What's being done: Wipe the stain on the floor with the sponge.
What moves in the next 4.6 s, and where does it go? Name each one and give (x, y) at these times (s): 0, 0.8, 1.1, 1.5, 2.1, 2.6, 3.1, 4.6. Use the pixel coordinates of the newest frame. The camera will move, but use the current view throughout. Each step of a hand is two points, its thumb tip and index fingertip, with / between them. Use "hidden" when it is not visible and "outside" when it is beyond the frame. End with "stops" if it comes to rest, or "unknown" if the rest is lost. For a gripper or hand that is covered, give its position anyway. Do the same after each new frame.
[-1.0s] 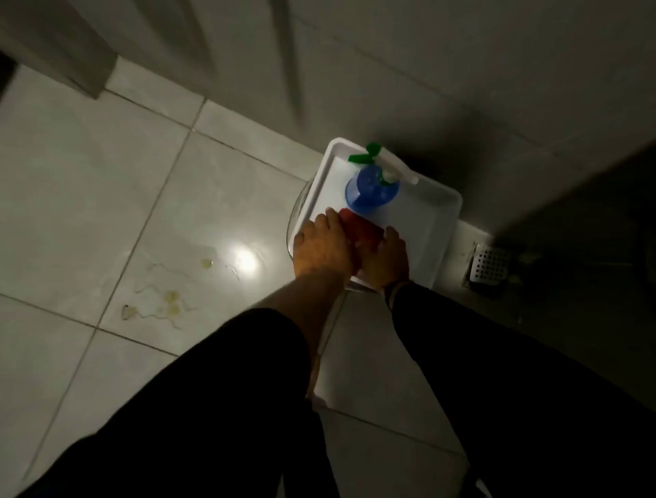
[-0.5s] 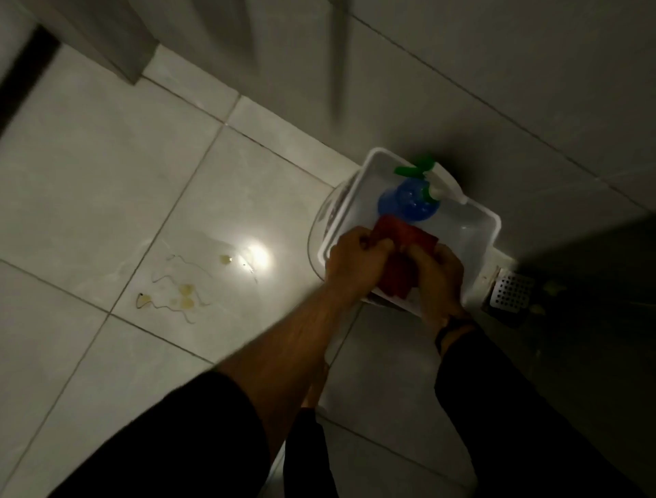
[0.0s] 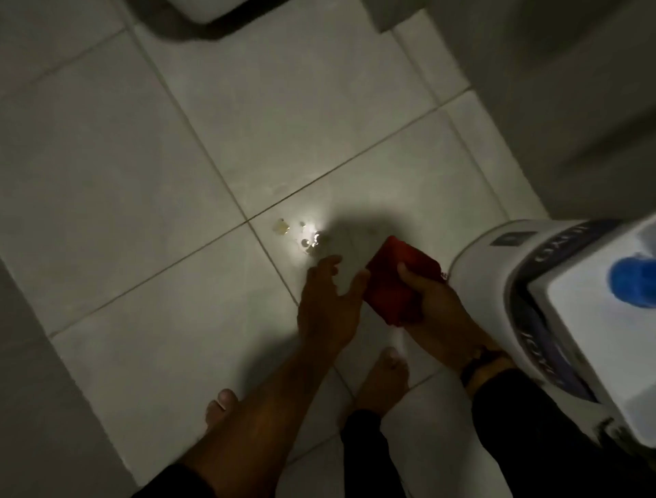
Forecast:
red sponge: (402, 280) (267, 252) (299, 254) (347, 229) (341, 217) (310, 197) (277, 240) (318, 232)
left hand: (367, 270)/(343, 253) (247, 280)/(230, 258) stops
right hand: (398, 267)/(389, 262) (260, 269)/(248, 241) (286, 274)/(284, 247) (336, 242)/(348, 216) (329, 221)/(338, 193) (297, 207)/(307, 179) (269, 264)/(270, 234) (306, 243)/(311, 217)

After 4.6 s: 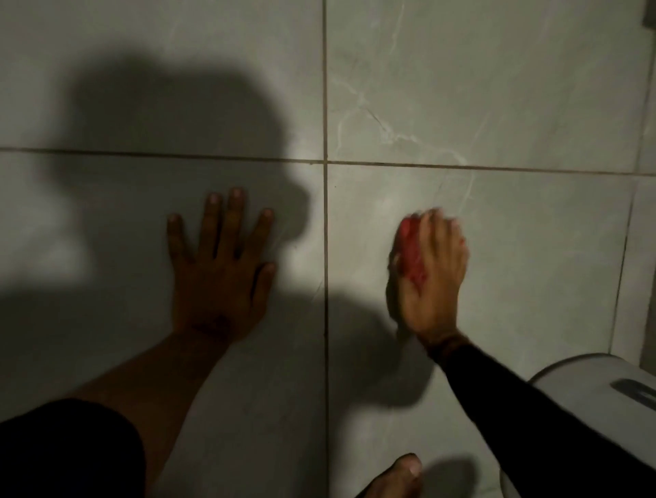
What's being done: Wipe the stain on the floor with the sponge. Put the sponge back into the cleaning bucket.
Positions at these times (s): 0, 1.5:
red sponge: (425, 251) (456, 464)
left hand: (265, 260)/(257, 207) (340, 334)/(317, 291)
right hand: (399, 258)/(421, 218) (457, 448)/(459, 427)

